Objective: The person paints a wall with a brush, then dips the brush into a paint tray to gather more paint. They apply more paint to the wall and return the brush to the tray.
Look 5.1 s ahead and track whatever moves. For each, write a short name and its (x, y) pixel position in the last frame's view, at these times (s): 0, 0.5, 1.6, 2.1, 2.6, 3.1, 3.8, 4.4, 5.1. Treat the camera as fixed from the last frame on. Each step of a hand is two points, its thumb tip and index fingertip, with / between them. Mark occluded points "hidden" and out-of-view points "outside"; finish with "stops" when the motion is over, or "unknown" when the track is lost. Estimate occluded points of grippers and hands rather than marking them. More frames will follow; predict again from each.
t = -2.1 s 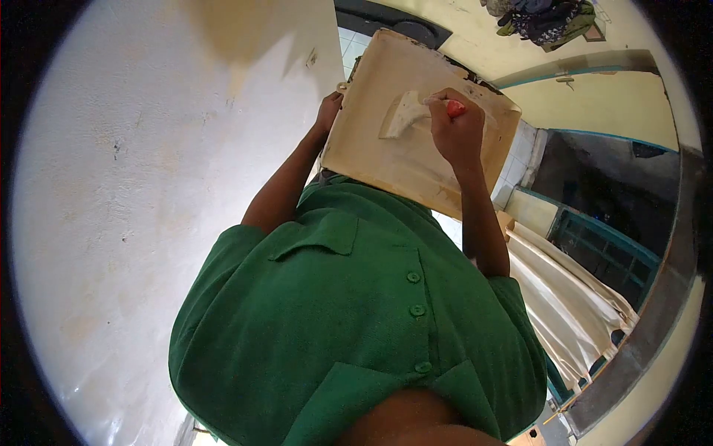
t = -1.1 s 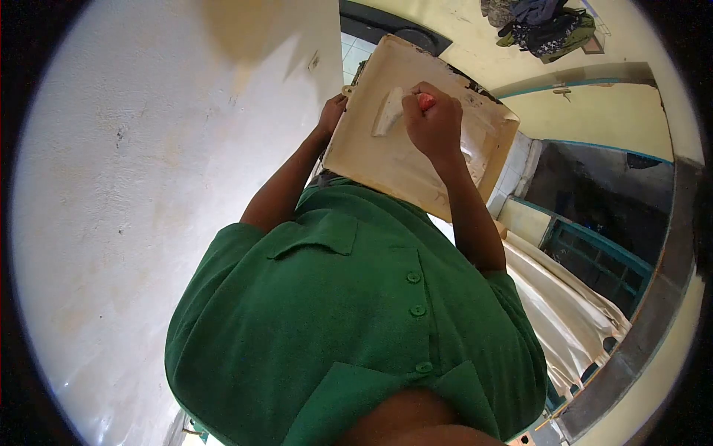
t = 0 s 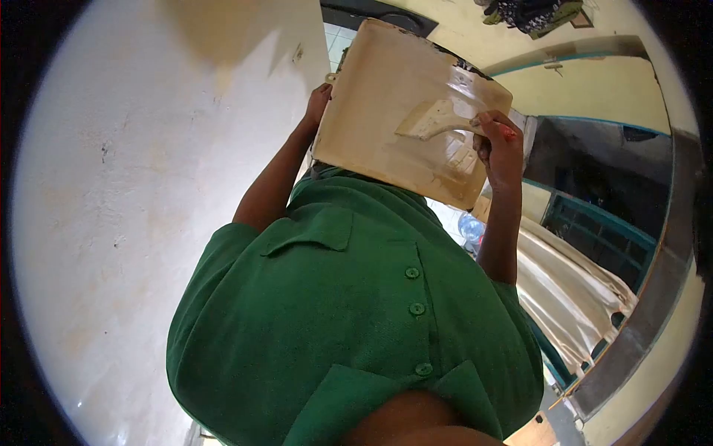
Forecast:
wide paintbrush with red-tipped handle: (443, 120) (463, 122) (469, 127) (459, 137) (450, 123) (455, 128) (443, 123) (243, 83) (225, 79)
right hand: (485, 111)/(477, 119) (480, 121)/(482, 117) (521, 143)/(511, 146) (505, 150)/(499, 162) (482, 161)/(475, 159) (461, 193)/(448, 162) (448, 160)/(439, 155) (279, 81)/(286, 78) (254, 66)/(260, 65)

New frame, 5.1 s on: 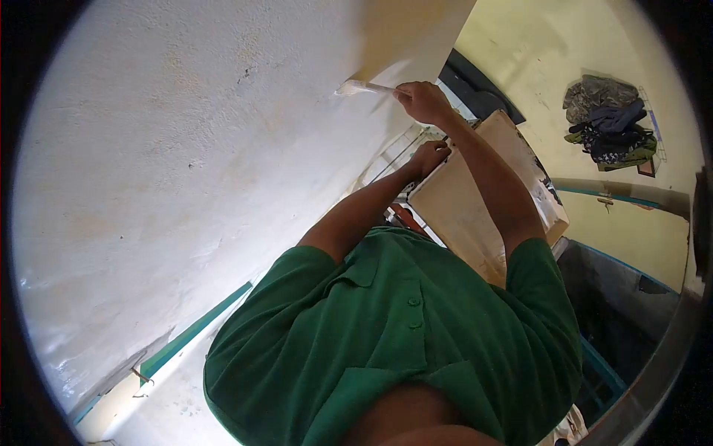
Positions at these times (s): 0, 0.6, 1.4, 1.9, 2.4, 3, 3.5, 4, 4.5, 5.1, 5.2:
wide paintbrush with red-tipped handle: (367, 87) (385, 106) (394, 93) (394, 62) (372, 78) (370, 86) (402, 62) (358, 81) (385, 95) (355, 59) (355, 53)
right hand: (397, 94)/(400, 95) (395, 113)/(394, 121) (397, 109)/(396, 114) (403, 92)/(399, 93) (378, 100)/(376, 104) (369, 109)/(367, 111) (415, 100)/(407, 96) (363, 109)/(360, 110) (392, 117)/(387, 121) (366, 92)/(360, 93) (370, 89)/(365, 88)

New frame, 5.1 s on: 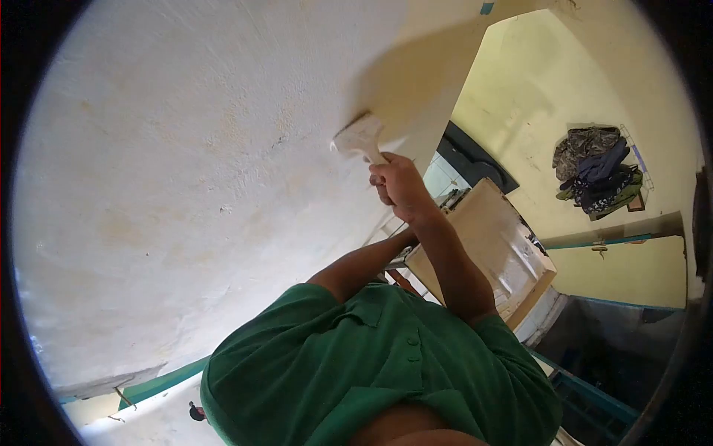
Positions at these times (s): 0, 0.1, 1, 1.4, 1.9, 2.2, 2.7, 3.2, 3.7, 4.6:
wide paintbrush with red-tipped handle: (364, 138) (365, 134) (367, 130) (436, 80) (389, 115) (412, 143) (390, 146) (411, 128) (391, 146) (394, 133)
right hand: (372, 166)/(368, 167) (376, 164)/(372, 163) (382, 158)/(369, 167) (446, 118)/(433, 114) (400, 152)/(408, 135) (413, 169)/(411, 172) (391, 159)/(391, 164) (424, 152)/(413, 156) (403, 164)/(394, 172) (401, 149)/(397, 150)

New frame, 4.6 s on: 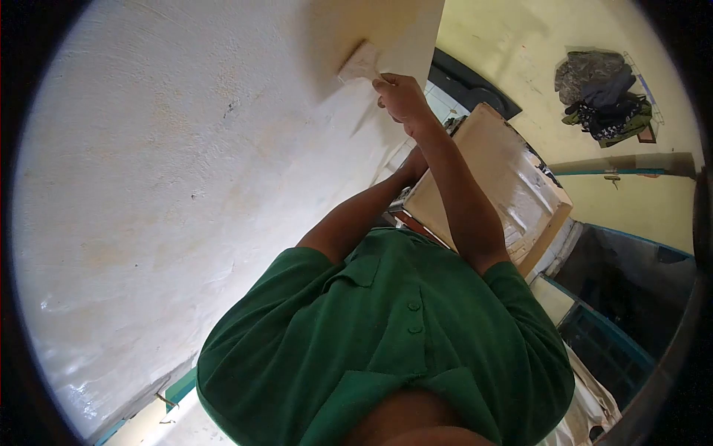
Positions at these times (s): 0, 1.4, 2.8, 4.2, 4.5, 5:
wide paintbrush with red-tipped handle: (364, 67) (548, 186) (514, 162) (495, 146) (495, 149) (505, 178)
right hand: (375, 83)/(372, 85) (561, 218)/(564, 202) (529, 153)/(526, 157) (510, 139)/(507, 145) (511, 144)/(509, 149) (544, 195)/(537, 188)

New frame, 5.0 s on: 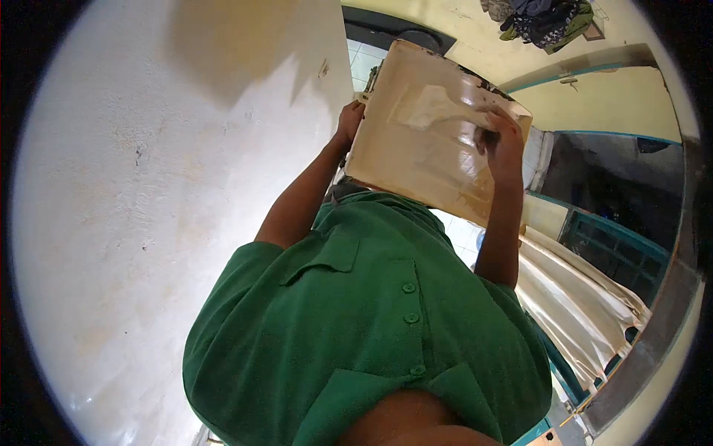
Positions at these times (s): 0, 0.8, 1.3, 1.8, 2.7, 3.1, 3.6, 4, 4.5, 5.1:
wide paintbrush with red-tipped handle: (441, 108) (452, 121) (456, 139) (456, 120) (282, 68) (275, 49) (267, 42) (270, 57) (296, 75) (255, 35)
right hand: (492, 113)/(481, 107) (515, 118)/(493, 128) (497, 159)/(485, 158) (481, 168)/(471, 154) (305, 76)/(310, 80) (302, 57)/(307, 67) (304, 53)/(297, 60) (296, 66)/(297, 78) (308, 74)/(317, 76) (277, 40)/(290, 50)

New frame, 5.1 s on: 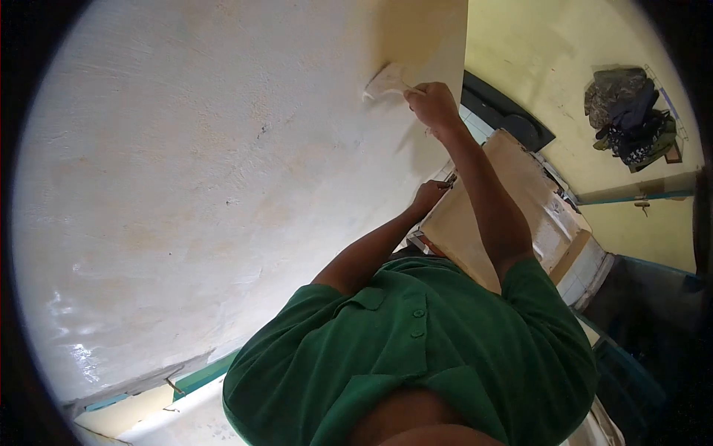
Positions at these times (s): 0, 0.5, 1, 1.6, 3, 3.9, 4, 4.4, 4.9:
wide paintbrush with red-tipped handle: (391, 81) (404, 68) (398, 106) (385, 58) (421, 43) (399, 82) (396, 54) (382, 80) (390, 120)
right hand: (407, 94)/(414, 107) (425, 97)/(420, 102) (407, 130)/(402, 134) (404, 105)/(401, 79) (445, 58)/(448, 48) (424, 104)/(413, 101) (423, 81)/(409, 81) (402, 100)/(393, 99) (394, 135)/(394, 136)

